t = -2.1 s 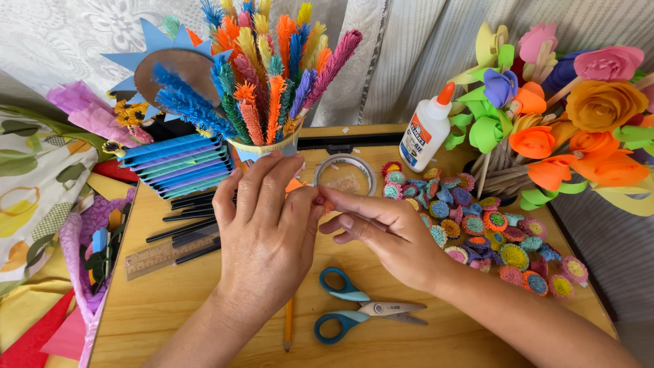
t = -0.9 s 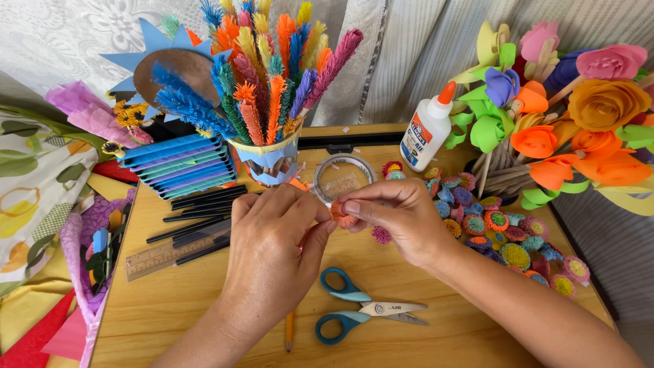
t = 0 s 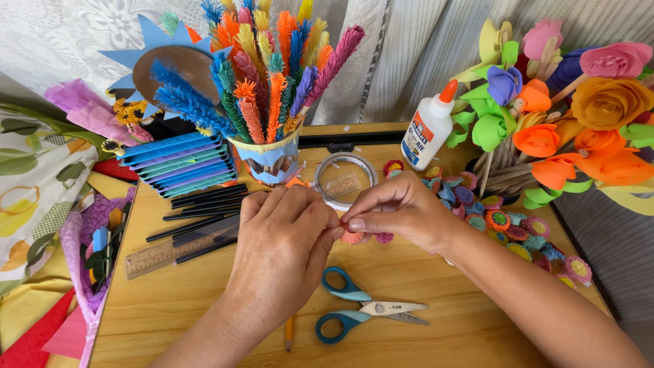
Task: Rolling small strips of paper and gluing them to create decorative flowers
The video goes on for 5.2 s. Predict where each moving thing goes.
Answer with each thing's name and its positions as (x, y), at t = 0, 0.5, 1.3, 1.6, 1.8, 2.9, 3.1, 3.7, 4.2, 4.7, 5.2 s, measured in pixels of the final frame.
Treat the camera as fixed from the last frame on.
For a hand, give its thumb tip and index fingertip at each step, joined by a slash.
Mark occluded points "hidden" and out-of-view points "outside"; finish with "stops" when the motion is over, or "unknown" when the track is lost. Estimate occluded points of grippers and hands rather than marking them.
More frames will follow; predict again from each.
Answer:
orange and pink rolled paper flower: (352, 230) (354, 230) (348, 227) (324, 200) (330, 205) (346, 218) (348, 224) (351, 232) (358, 244) (342, 227) (335, 216)
left hand: (340, 224)/(330, 225) (344, 224)/(335, 222) (337, 221)/(338, 213) (321, 201)/(316, 193) (328, 204)/(319, 197) (335, 220)/(325, 221) (336, 224)/(325, 226) (336, 228)/(332, 229) (339, 238)/(364, 232) (335, 231)/(331, 225) (330, 221)/(318, 217)
right hand: (352, 226)/(344, 219) (363, 226)/(347, 217) (352, 213)/(330, 165) (351, 203)/(331, 186) (346, 212)/(331, 192) (354, 215)/(346, 206) (354, 222)/(345, 214) (360, 238)/(346, 221) (360, 236)/(346, 207) (346, 244)/(330, 195) (341, 227)/(337, 195)

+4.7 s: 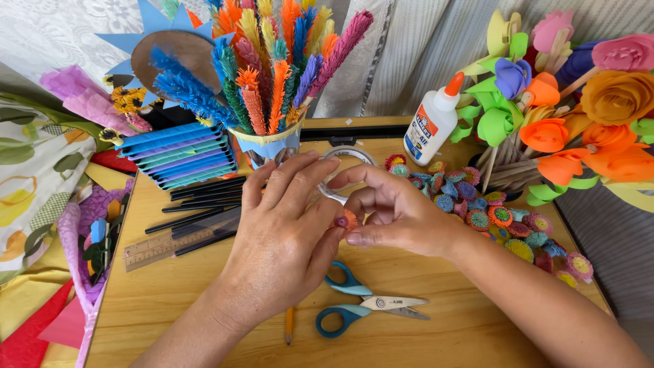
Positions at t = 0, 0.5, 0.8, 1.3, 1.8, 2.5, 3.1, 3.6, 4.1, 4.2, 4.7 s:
orange and pink rolled paper flower: (345, 221) (338, 209) (338, 208) (339, 208) (334, 210) (345, 206) (347, 213) (351, 225) (357, 227) (357, 232) (355, 234)
left hand: (338, 225)/(334, 219) (333, 214)/(321, 210) (334, 215)/(324, 209) (338, 208)/(322, 209) (338, 211)/(321, 207) (346, 220)/(336, 228) (334, 210)/(328, 212) (336, 217)/(331, 225) (348, 222)/(340, 216) (342, 227)/(364, 207) (336, 227)/(351, 220)
right hand: (348, 239)/(333, 189) (344, 222)/(340, 189) (339, 224)/(340, 196) (343, 220)/(339, 205) (341, 217)/(336, 204) (351, 200)/(345, 187) (350, 205)/(342, 199) (354, 219)/(343, 212) (362, 226)/(344, 217) (362, 229)/(343, 215) (358, 222)/(331, 161)

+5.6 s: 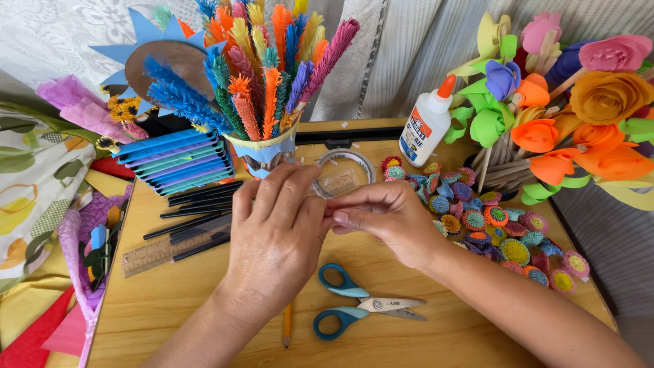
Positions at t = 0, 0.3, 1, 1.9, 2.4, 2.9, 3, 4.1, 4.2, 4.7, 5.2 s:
orange and pink rolled paper flower: (328, 213) (330, 210) (340, 214) (349, 229) (335, 213) (329, 213) (331, 211) (341, 223) (342, 225) (347, 211) (360, 199)
left hand: (337, 209)/(315, 209) (345, 219)/(326, 203) (336, 223)/(327, 224) (348, 230)/(348, 217) (335, 213)/(333, 206) (331, 210)/(324, 204) (339, 211)/(327, 203) (329, 221)/(324, 223) (330, 221)/(321, 223) (333, 222)/(335, 216) (334, 225)/(342, 211)
right hand: (338, 220)/(327, 203) (342, 209)/(341, 201) (342, 210)/(337, 202) (355, 221)/(339, 200) (347, 208)/(325, 170) (339, 217)/(333, 195) (341, 212)/(332, 195) (340, 215)/(332, 209) (342, 220)/(332, 211) (345, 227)/(343, 208) (358, 214)/(362, 193)

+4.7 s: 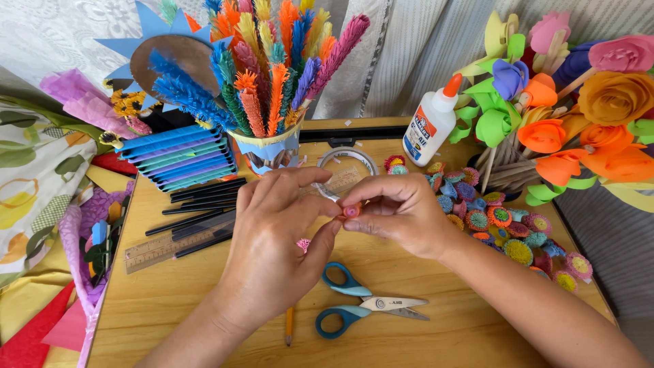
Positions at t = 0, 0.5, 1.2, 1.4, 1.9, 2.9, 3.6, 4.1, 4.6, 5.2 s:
orange and pink rolled paper flower: (350, 211) (363, 198) (365, 212) (363, 213) (357, 218) (325, 206) hidden hidden (430, 110) (405, 170)
white Elmer's glue bottle: (430, 126) (430, 126) (430, 126) (430, 126) (430, 126) (430, 126) (403, 124) (446, 116) (431, 197) (245, 70)
left hand: (336, 221)/(339, 215) (338, 224)/(346, 210) (357, 231)/(353, 215) (355, 228)/(354, 214) (349, 225)/(345, 223) (434, 208)/(432, 210) (391, 140)/(406, 141) (440, 177)/(419, 115) (398, 209)/(398, 163) (295, 116)/(248, 63)
right hand: (348, 226)/(346, 207) (362, 214)/(366, 192) (365, 218)/(368, 210) (363, 218)/(366, 211) (352, 218)/(356, 219) (348, 195)/(349, 187) (385, 174)/(393, 165) (383, 153)/(396, 143) (425, 121)/(437, 101) (399, 180)/(415, 165)

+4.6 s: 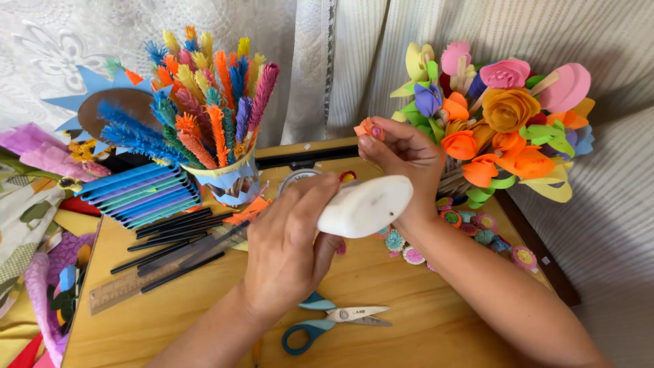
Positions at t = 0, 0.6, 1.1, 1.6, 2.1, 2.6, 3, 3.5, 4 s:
orange and pink rolled paper flower: (369, 130) (343, 184) (334, 202) (330, 204) (328, 206) (326, 210) (327, 206) hidden hidden
white Elmer's glue bottle: (363, 206) (181, 112) (208, 121) (205, 123) (205, 122) (210, 125) (210, 125) (320, 167) (343, 132)
left hand: (341, 220)/(331, 180) (223, 148)/(183, 107) (245, 155)/(211, 110) (248, 158)/(211, 121) (245, 156)/(210, 122) (247, 156)/(213, 125) (251, 160)/(218, 130) (296, 207)/(296, 151) (366, 150)/(357, 146)
right hand: (365, 139)/(374, 122) (340, 194)/(349, 180) (329, 210)/(336, 197) (325, 212)/(332, 199) (323, 217)/(329, 202) (322, 221)/(328, 204) (322, 217)/(328, 202) (297, 237)/(297, 234) (285, 273)/(282, 275)

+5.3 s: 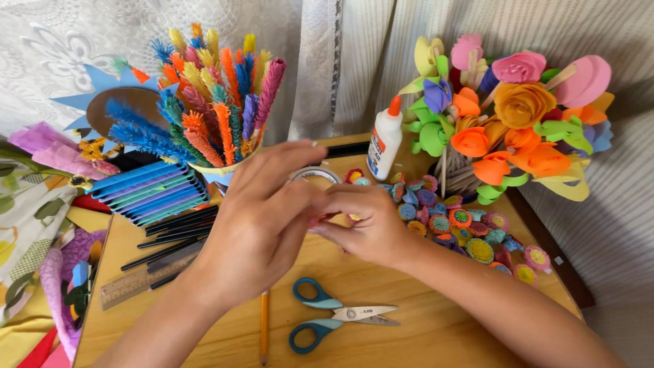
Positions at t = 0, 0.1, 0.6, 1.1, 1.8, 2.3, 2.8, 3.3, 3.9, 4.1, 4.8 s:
orange and pink rolled paper flower: (317, 218) (314, 215) (312, 220) (309, 225) (305, 230) (304, 226) (305, 229) (307, 232) (301, 237) stops
left hand: (307, 200)/(318, 201) (272, 223)/(307, 217) (265, 243)/(287, 224) (263, 247)/(284, 232) (268, 252)/(290, 232) (275, 247)/(291, 237) (279, 260)/(286, 234) (287, 263)/(295, 236) (289, 251)/(284, 247) (282, 249)/(281, 252) (284, 250)/(278, 248)
right hand: (307, 223)/(307, 219) (310, 219)/(312, 213) (314, 226)/(309, 214) (313, 229)/(306, 217) (307, 235)/(302, 222) (307, 231)/(303, 219) (309, 236)/(304, 222) (306, 239)/(305, 223) (301, 243)/(298, 230) (300, 245)/(298, 231) (302, 250)/(299, 236)

